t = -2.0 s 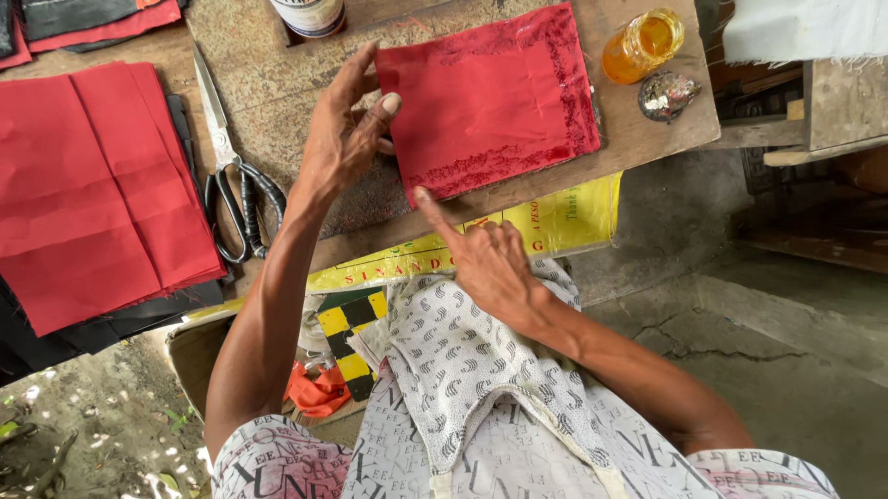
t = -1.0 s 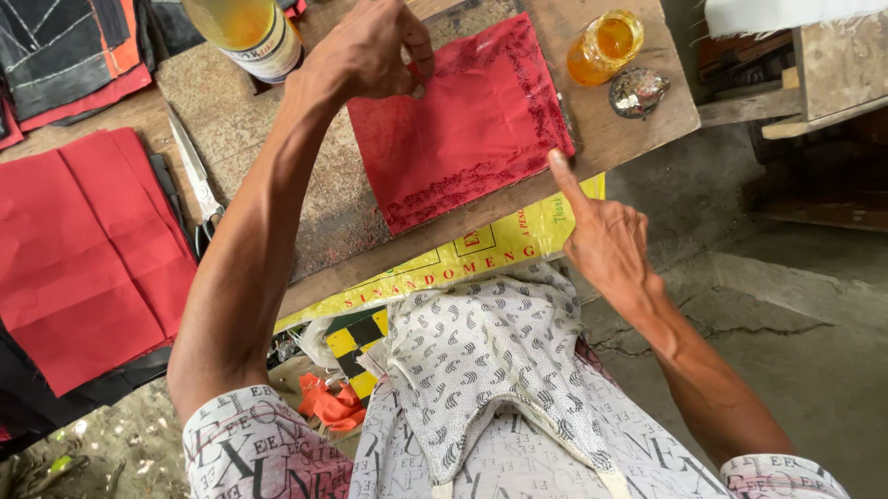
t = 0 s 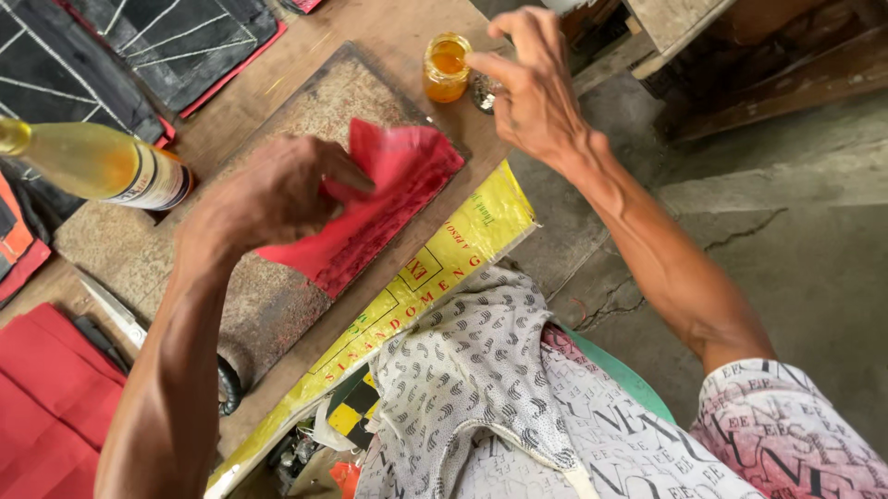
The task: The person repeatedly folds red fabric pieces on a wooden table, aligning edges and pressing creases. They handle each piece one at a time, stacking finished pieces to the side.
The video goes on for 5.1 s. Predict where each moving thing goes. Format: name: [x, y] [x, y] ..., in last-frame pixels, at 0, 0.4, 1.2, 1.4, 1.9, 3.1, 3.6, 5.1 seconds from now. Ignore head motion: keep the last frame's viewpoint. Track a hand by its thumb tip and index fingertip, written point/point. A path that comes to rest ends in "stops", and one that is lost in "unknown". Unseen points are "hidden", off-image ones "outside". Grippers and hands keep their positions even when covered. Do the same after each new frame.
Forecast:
red fabric piece: [364, 201] [291, 98] [331, 159] [337, 156] [353, 149] [350, 139] [355, 139] [423, 84]
left hand: [334, 199]/[378, 186] [341, 146]/[277, 30] [370, 220]/[303, 169] [369, 220]/[304, 169] [374, 218]/[306, 158] [371, 221]/[286, 147] [336, 191]/[254, 142] [309, 112]/[334, 76]
right hand: [511, 89]/[476, 64] [492, 78]/[456, 65] [507, 75]/[477, 62] [509, 61]/[474, 41] [511, 68]/[465, 46] [480, 251]/[453, 171] [461, 254]/[433, 178] [502, 140]/[525, 69]

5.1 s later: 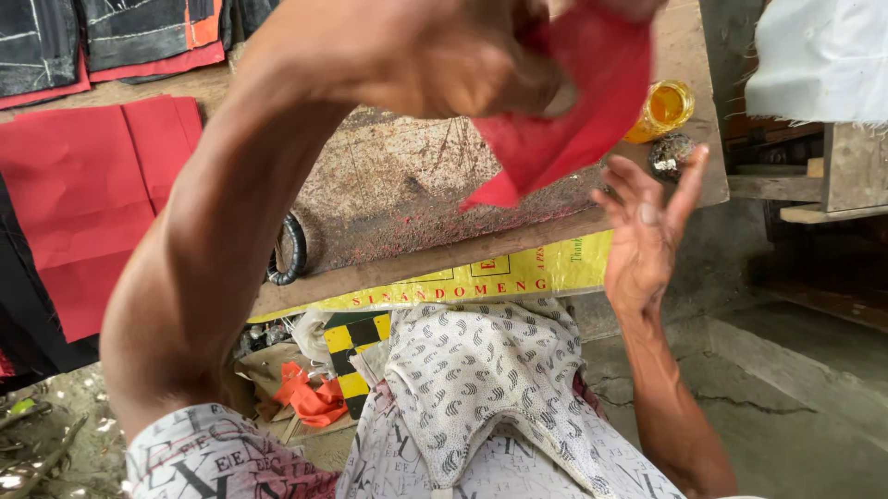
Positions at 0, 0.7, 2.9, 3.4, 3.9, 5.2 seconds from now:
red fabric piece: [572, 104] [469, 104] hidden hidden outside outside
red fabric piece: [80, 222] [80, 222] [80, 222] [80, 222] [80, 222] [81, 204]
left hand: [521, 95]/[560, 73] [413, 166]/[402, 101] unknown
right hand: [647, 205]/[699, 148] [619, 159]/[677, 109] outside outside outside outside

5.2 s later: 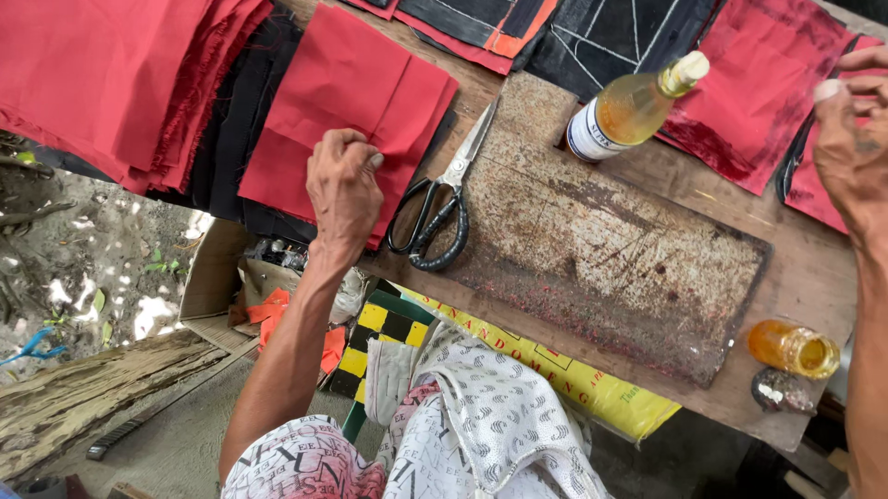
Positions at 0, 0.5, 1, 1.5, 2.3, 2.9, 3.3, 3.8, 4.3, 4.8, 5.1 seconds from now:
red fabric piece: [330, 118] [535, 233] [605, 296] [678, 296] [668, 295] [680, 307] [681, 318] [705, 326] stops
left hand: [376, 157]/[374, 156] [529, 296]/[541, 292] [526, 326]/[525, 297] [583, 301]/[553, 246] [606, 278]/[581, 198] [612, 321]/[630, 279] [619, 332]/[643, 282] [617, 333]/[648, 285] [612, 333]/[646, 284] [611, 320]/[638, 279] [600, 323]/[640, 277]
right hand: [847, 104]/[849, 78] [708, 328]/[706, 260] [689, 328]/[734, 288] [737, 362]/[770, 324] [704, 344]/[810, 345] [732, 387]/[833, 406] [729, 397]/[823, 416] [823, 456]/outside [803, 417]/[803, 371] [861, 437]/[845, 409] [800, 448]/[811, 441]

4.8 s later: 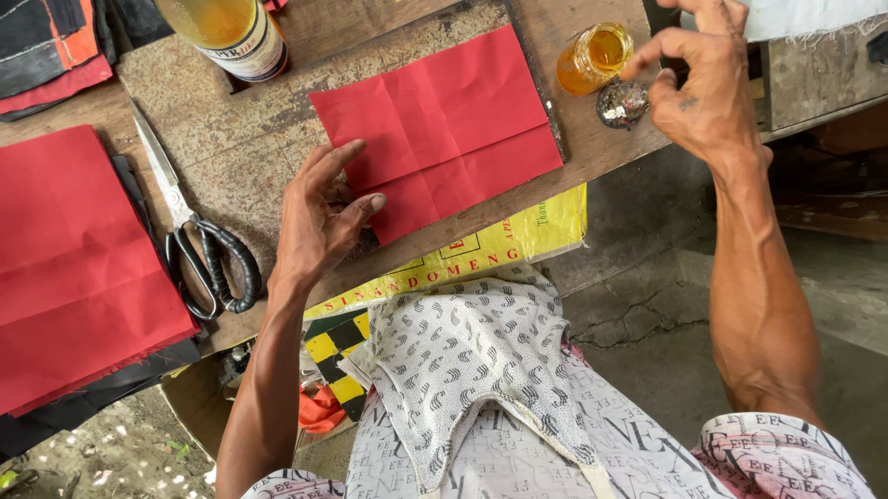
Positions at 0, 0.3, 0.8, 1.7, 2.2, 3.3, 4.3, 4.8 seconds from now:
red fabric piece: [440, 132] [441, 128] [434, 133] [444, 152] [442, 153] [448, 156] [451, 152] [448, 136]
left hand: [381, 201]/[364, 144] [378, 212]/[362, 141] [366, 211]/[346, 138] [346, 165]/[311, 104] [372, 137]/[346, 86] [373, 120]/[406, 111] [399, 143]/[436, 120] [400, 149]/[433, 59]
right hand: [675, 76]/[639, 66] [631, 142]/[624, 130] [535, 243]/[540, 161] [465, 277]/[432, 214] [544, 245]/[541, 177] [538, 259]/[533, 183] [491, 300]/[450, 230] [682, 184]/[672, 101]

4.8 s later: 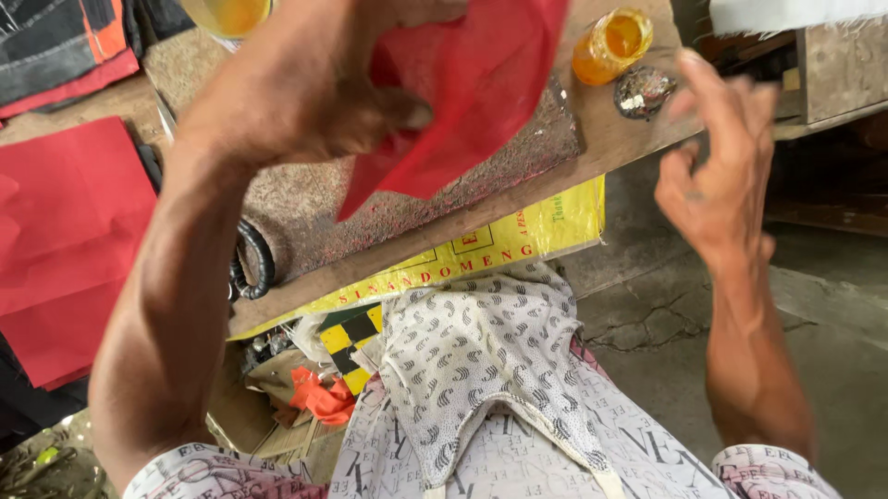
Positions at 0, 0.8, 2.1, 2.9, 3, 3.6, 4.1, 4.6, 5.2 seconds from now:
red fabric piece: [465, 90] [452, 85] [457, 74] [455, 86] [454, 85] [452, 87] [450, 89] [458, 84] [455, 96]
left hand: [418, 103]/[452, 10] [445, 154]/[413, 57] [430, 153]/[402, 51] [400, 133]/[385, 53] [403, 130]/[386, 48] [406, 119]/[390, 58] [389, 66]/[385, 37] [393, 58]/[402, 23] [403, 39]/[401, 12]
right hand: [699, 154]/[690, 67] [671, 76]/[634, 28] [510, 245]/[513, 157] [521, 225]/[527, 138] [508, 239]/[491, 158] [540, 222]/[528, 142] [552, 214]/[526, 137] [477, 243]/[432, 178] [589, 222]/[561, 148]

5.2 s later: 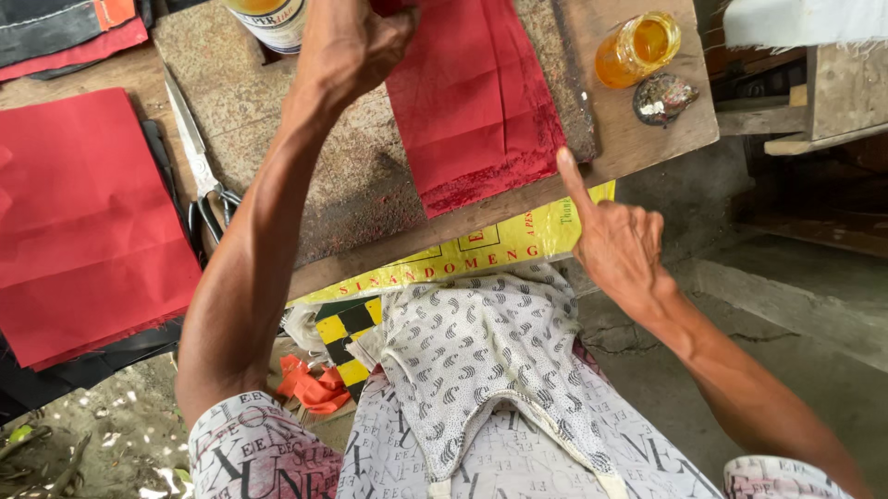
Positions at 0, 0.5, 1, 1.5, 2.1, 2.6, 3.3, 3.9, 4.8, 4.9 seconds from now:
red fabric piece: [469, 94] [476, 95] [488, 104] [483, 50] [454, 97] stops
left hand: [418, 32]/[417, 4] [420, 59]/[422, 38] [479, 76]/[481, 53] [418, 117]/[364, 35] [398, 172]/[371, 102] [406, 185]/[377, 105] [399, 191]/[373, 105] [393, 186]/[379, 108] [386, 185]/[357, 95] [387, 178]/[359, 93]
right hand: [597, 228]/[573, 152] [462, 257]/[437, 194] [581, 220]/[595, 143] [627, 122]/[633, 70] [573, 135]/[626, 86] [581, 145]/[647, 86] [676, 82]/[636, 39] [690, 85]/[653, 41] [508, 246]/[506, 162] [468, 254]/[448, 181]

